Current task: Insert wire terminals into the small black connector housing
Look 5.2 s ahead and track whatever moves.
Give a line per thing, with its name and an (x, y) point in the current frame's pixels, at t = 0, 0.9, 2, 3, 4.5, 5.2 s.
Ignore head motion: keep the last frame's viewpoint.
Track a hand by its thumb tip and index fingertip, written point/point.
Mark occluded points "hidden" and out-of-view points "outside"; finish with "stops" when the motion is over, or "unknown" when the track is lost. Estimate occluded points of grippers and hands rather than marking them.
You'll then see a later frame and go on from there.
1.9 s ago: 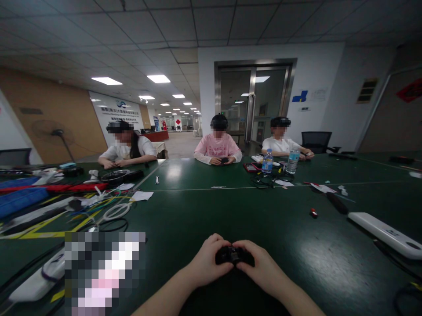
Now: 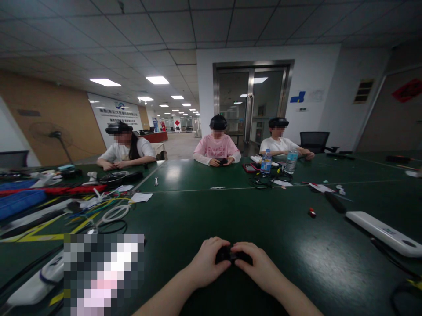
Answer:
left hand: (228, 265)/(231, 246) (228, 265)/(231, 246) (228, 265)/(231, 247) (228, 265)/(232, 248) (226, 263)/(230, 247) (227, 262)/(233, 257)

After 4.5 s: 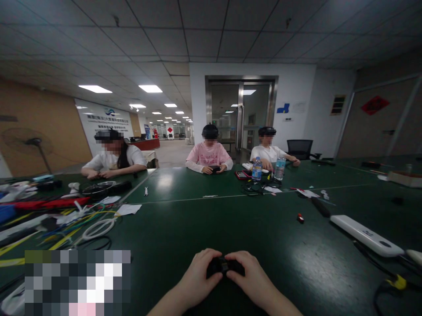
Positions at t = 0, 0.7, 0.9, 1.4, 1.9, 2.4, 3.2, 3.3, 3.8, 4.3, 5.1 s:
left hand: (218, 277)/(223, 258) (219, 276)/(225, 270) (218, 276)/(223, 268) (219, 276)/(227, 266) (218, 276)/(223, 265) (219, 275)/(225, 270) (219, 275)/(224, 271) (219, 275)/(223, 272) (219, 275)/(225, 267) (219, 275)/(226, 266) (217, 275)/(221, 254)

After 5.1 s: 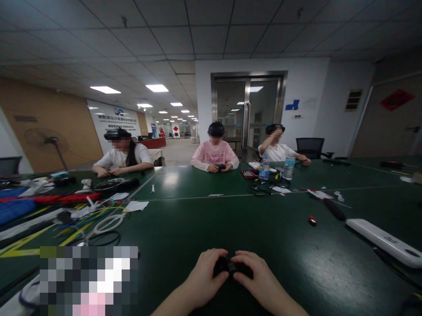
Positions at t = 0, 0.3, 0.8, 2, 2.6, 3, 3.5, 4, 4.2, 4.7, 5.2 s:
small black connector housing: (229, 265) (229, 265) (229, 266) (228, 266) (224, 263) (224, 263) (225, 263) (223, 257) stops
small metal wire terminal: (232, 267) (232, 267) (231, 267) (231, 268) (233, 257) (251, 241) (265, 232) (264, 234) (263, 232) (262, 233) (252, 240)
right hand: (237, 275)/(230, 262) (236, 273)/(230, 263) (236, 274)/(231, 264) (236, 273)/(230, 264) (239, 263)/(233, 253) (252, 244)/(250, 234) (264, 236)/(263, 228) (263, 237)/(263, 231) (263, 238)/(263, 231) (260, 239)/(261, 229) (251, 246)/(249, 235)

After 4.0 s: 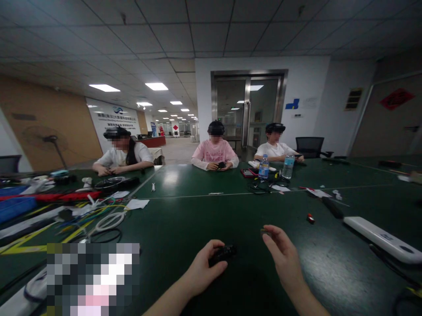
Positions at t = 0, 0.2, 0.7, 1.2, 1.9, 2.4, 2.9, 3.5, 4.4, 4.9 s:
small black connector housing: (224, 254) (223, 252) (224, 253) (224, 253) (223, 258) (225, 259) (226, 257) (224, 261) stops
small metal wire terminal: (263, 231) (262, 230) (261, 230) (251, 237) (235, 254) (233, 261) (231, 257) (229, 261) stops
left hand: (225, 266)/(226, 248) (225, 264)/(225, 247) (226, 268)/(227, 248) (226, 268)/(227, 248) (226, 272)/(228, 249) (228, 272)/(228, 252) (227, 269)/(227, 250) (229, 278)/(229, 257) stops
right hand: (262, 234)/(262, 228) (262, 235)/(263, 228) (260, 236)/(260, 226) (250, 243)/(249, 232) (237, 258)/(233, 249) (236, 269)/(229, 258) (236, 265)/(230, 248) (235, 269)/(227, 263) stops

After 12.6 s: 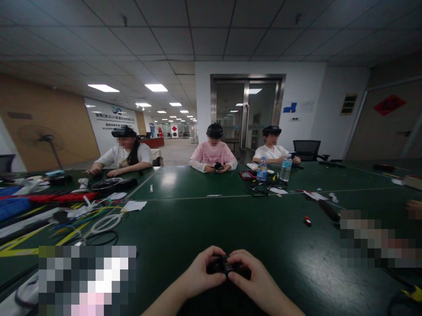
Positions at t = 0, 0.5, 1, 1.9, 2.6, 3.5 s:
small metal wire terminal: (228, 267) (228, 266) (228, 267) (228, 266) (229, 265) (261, 233)
right hand: (231, 274)/(227, 265) (231, 275)/(227, 266) (232, 275)/(226, 266) (231, 274)/(226, 265) (231, 270)/(227, 262) (260, 237)/(260, 227)

